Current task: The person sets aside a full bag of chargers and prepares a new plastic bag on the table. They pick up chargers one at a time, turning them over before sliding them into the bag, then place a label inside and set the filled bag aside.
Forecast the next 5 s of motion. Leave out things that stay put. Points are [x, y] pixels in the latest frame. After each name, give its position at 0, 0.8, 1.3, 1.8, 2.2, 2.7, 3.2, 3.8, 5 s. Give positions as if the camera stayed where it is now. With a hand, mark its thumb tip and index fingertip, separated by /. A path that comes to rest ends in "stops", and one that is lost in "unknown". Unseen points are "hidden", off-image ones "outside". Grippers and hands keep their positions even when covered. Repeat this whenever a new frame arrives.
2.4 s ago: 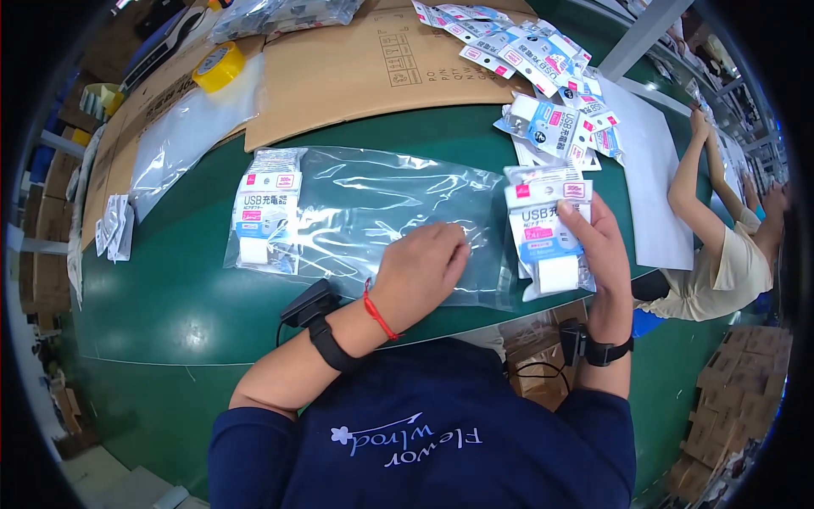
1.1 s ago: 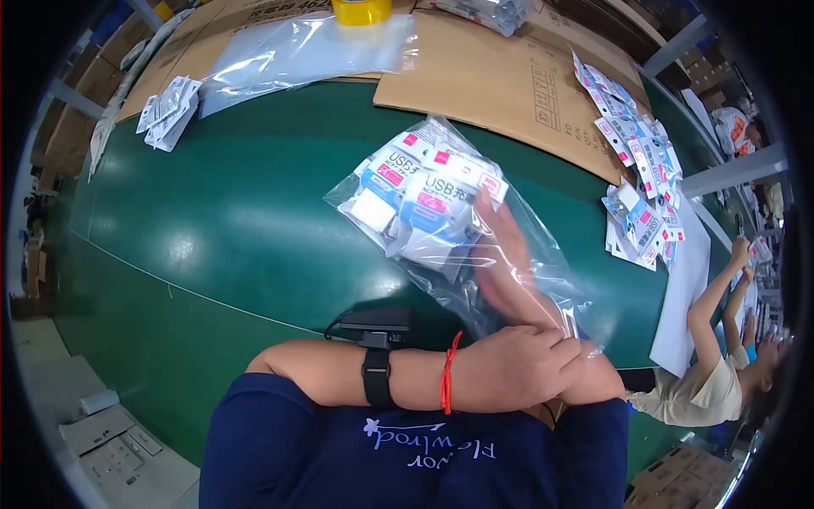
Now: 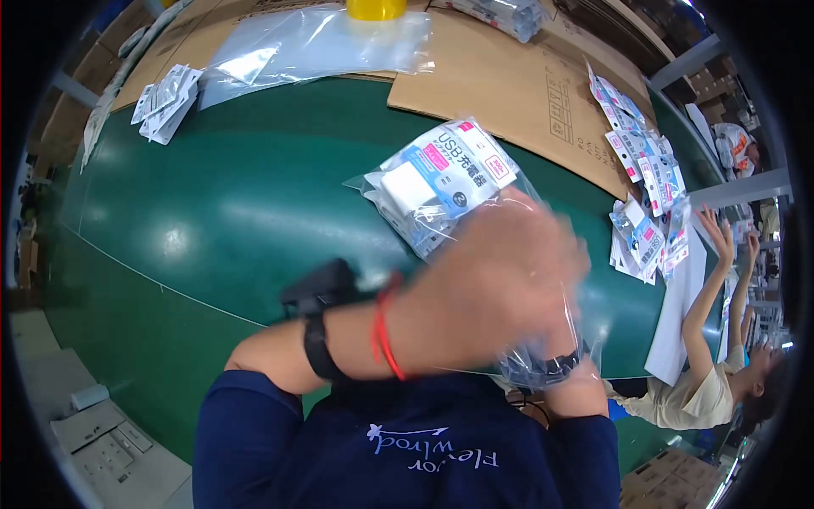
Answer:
clear plastic bag: [477, 242] [473, 237] [452, 251] [436, 237] stops
bunch of packaged USB chargers: [443, 178] [442, 156] [388, 166] stops
packaged USB charger: [639, 233] [639, 233] [639, 233] [641, 236] [543, 241] [538, 237] [516, 278] [534, 264] [515, 219]
packaged USB charger: hidden hidden hidden hidden [665, 233] [686, 253] [568, 228] [508, 351] [510, 311]
packaged USB charger: hidden hidden hidden hidden hidden hidden hidden [703, 228] [637, 190]
left hand: [549, 303]/[564, 266] [460, 191]/[469, 140] [490, 291]/[518, 232] [547, 267]/[558, 210] [536, 288]/[541, 241] [522, 230]/[530, 231] [535, 267]/[536, 226] [515, 218]/[533, 205] [503, 217]/[504, 162]
right hand: [497, 198]/[481, 191] [499, 244]/[501, 201] [584, 324]/[582, 302] [643, 268]/[652, 242] [659, 243]/[673, 223] [667, 265]/[690, 242] [572, 284]/[565, 246] [547, 309]/[548, 279] [612, 247]/[628, 195]

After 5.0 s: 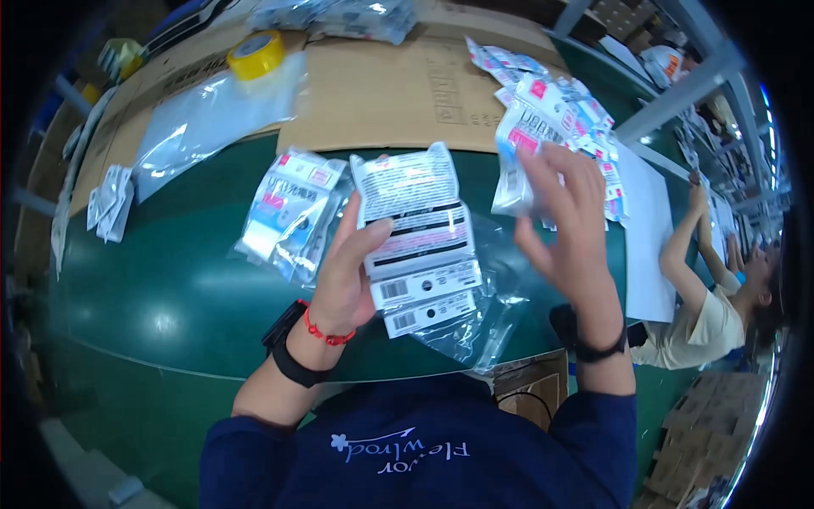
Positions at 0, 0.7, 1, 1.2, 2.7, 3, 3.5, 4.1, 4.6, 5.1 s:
clear plastic bag: [356, 248] [356, 248] [356, 248] [394, 258] [381, 258] [372, 255] [370, 260] [373, 262] [384, 262] [412, 266]
packaged USB charger: [413, 223] [397, 170] [498, 207] [586, 185] [444, 254] [404, 227] [384, 202] hidden hidden hidden
packaged USB charger: [532, 146] [424, 266] [498, 301] [573, 262] [486, 301] [445, 280] [393, 267] [360, 251] [374, 226] [371, 233]
left hand: [386, 226]/[389, 172] [408, 230]/[389, 168] [464, 268]/[448, 203] [471, 305]/[463, 290] [477, 387]/[472, 379] [497, 355]/[499, 359] [490, 353]/[506, 365] [493, 403]/[493, 405] [395, 270]/[381, 223] [413, 285]/[399, 216]
right hand: [532, 215]/[523, 156] [472, 309]/[487, 238] [516, 281]/[506, 234] [594, 253]/[582, 227] [482, 277]/[466, 267] [462, 256]/[440, 248] [435, 257]/[423, 257] [403, 271]/[390, 278] [453, 298]/[432, 289] [562, 167]/[562, 144]

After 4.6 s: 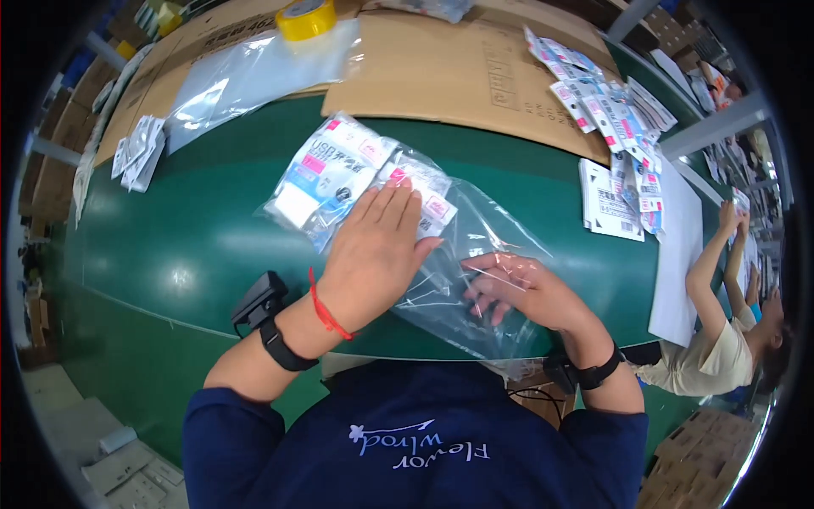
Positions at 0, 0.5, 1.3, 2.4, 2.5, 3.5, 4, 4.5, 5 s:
clear plastic bag: [420, 235] [450, 243] [462, 245] [462, 245] [462, 245] [462, 245] [437, 243] [446, 241] [424, 240]
packaged USB charger: [413, 197] [406, 203] [386, 221] stops
packaged USB charger: hidden [630, 140] [363, 161] [515, 240] [523, 232] [545, 228] [576, 282] [526, 255] [463, 197]
packaged USB charger: hidden hidden [586, 99] [510, 286] [519, 281] [525, 287] [612, 285] [541, 314] [463, 261]
left hand: [430, 246]/[421, 196] [445, 264]/[441, 191] [349, 161]/[369, 134] [492, 278]/[488, 228] [501, 280]/[490, 228] [508, 283]/[503, 244] [502, 310]/[493, 299] [501, 317]/[501, 312] [508, 357]/[521, 339]
right hand: [485, 282]/[464, 270] [606, 167]/[608, 144] [564, 153]/[559, 134] [557, 284]/[552, 208] [542, 288]/[543, 210] [545, 274]/[553, 229] [627, 269]/[621, 244] [541, 293]/[527, 269] [474, 239]/[463, 218]

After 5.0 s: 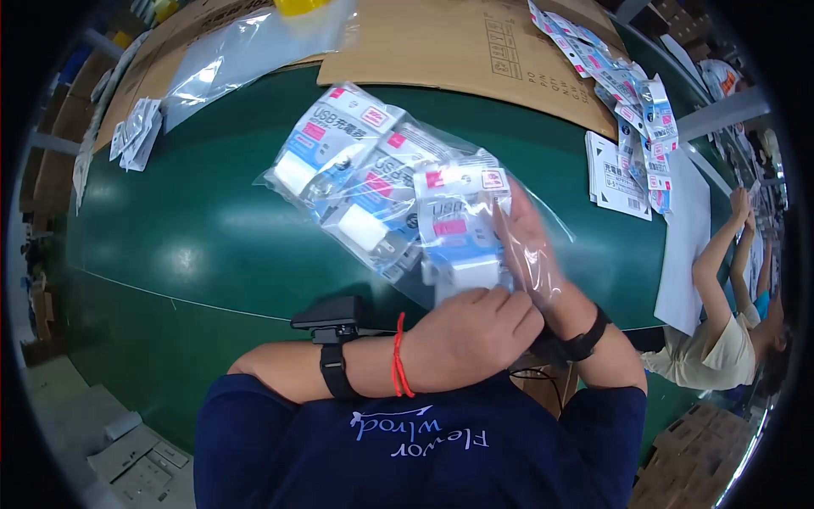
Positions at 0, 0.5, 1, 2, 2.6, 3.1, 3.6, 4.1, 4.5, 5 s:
clear plastic bag: [420, 204] [405, 208] [408, 206] [455, 214] [454, 251] [454, 251] [454, 251] [465, 213] [448, 206] [416, 201]
bunch of packaged USB chargers: [328, 143] [328, 143] [328, 143] [328, 143] [328, 143] [328, 143] [328, 143] [335, 125] [320, 130] [319, 128]
packaged USB charger: [463, 229] [440, 220] [394, 194] [413, 165] [415, 155] [415, 155] [415, 155] [410, 172] [398, 175] [357, 221]
white Daiso paper label: [617, 177] [617, 177] [617, 177] [611, 171] [655, 127] [468, 147] [516, 199] [571, 298] [496, 252] [405, 172]
left hand: [509, 333]/[522, 315] [510, 341]/[528, 317] [510, 328]/[528, 273] [431, 202]/[432, 145] [460, 232]/[460, 145] [414, 194]/[445, 160] [422, 186]/[449, 169] [309, 150]/[333, 124] [275, 156]/[292, 131] [273, 153]/[284, 129]
right hand: [475, 206]/[464, 185] [485, 226]/[470, 232] [476, 236]/[459, 225] [604, 194]/[611, 173] [637, 171]/[638, 140] [588, 168]/[605, 115] [595, 226]/[597, 225] [614, 307]/[620, 311] [551, 268]/[549, 271] [473, 206]/[456, 205]

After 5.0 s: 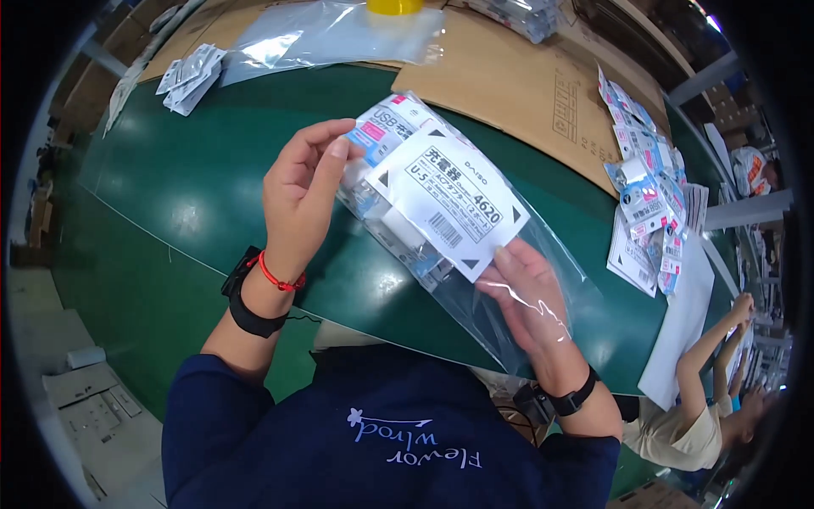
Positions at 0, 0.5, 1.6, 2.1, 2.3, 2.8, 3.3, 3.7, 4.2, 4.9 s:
clear plastic bag: [464, 229] [455, 218] [464, 217] [475, 243] [472, 259] [479, 262] [488, 267] [490, 275] [484, 270] [466, 252]
packaged USB charger: [401, 232] [419, 235] [464, 228] [479, 224] [479, 224] [479, 224] [479, 224] [479, 224] [479, 224] [472, 224]
white Daiso paper label: [448, 197] [440, 180] [439, 158] [434, 170] stops
thin adhesive backing strip: hidden hidden hidden hidden hidden [505, 377] [627, 334] [642, 404] hidden hidden
left hand: [336, 141]/[351, 121] [369, 103]/[382, 111] [457, 208]/[470, 150] [457, 331]/[484, 301] [474, 372]/[484, 371] [485, 376]/[488, 378] [482, 374]/[480, 375] [480, 383]/[485, 384] [449, 359]/[463, 353] [409, 291]/[426, 288]
right hand: [502, 246]/[486, 241] [507, 229]/[498, 224] [496, 234]/[500, 228] [544, 352]/[546, 337] [532, 365]/[537, 355] [499, 392]/[507, 383] [658, 360]/[652, 346] [621, 405]/[618, 403] [556, 387]/[560, 384] [558, 253]/[563, 217]

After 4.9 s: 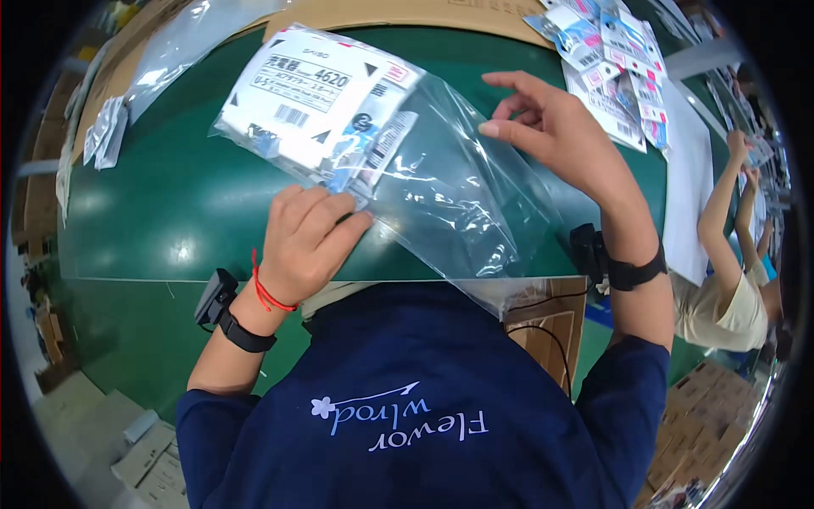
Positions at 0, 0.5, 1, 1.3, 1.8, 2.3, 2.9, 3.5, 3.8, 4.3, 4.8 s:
clear plastic bag: [388, 159] [350, 182] [341, 184] [339, 168] [296, 107] [320, 90] [324, 85] [331, 96] [334, 94] [318, 90] [314, 88]
packaged USB charger: [366, 121] [317, 164] [326, 170] [323, 183] [308, 134] [330, 127] [330, 135] [333, 144] [345, 143] [343, 127] [339, 132]
white Daiso paper label: [303, 92] [291, 106] [291, 110] [298, 105] [303, 70] [327, 68] [329, 72] [331, 78] [337, 76] [329, 68] [327, 68]
left hand: [349, 227]/[362, 216] [289, 239]/[279, 227] [311, 238]/[323, 220] [312, 235]/[326, 217] [234, 123]/[253, 120] [236, 62]/[247, 65] [241, 54]/[253, 55] [261, 62]/[263, 69] [259, 64]/[253, 63] [249, 62]/[264, 51] [250, 60]/[271, 54]
right hand: [504, 123]/[495, 85] [485, 147]/[469, 95] [422, 213]/[375, 204] [403, 198]/[366, 190] [403, 25]/[382, 40] [401, 13]/[389, 23] [408, 2]/[398, 21] [395, 23]/[399, 28] [394, 31]/[402, 19] [330, 46]/[318, 17] [329, 51]/[315, 19]

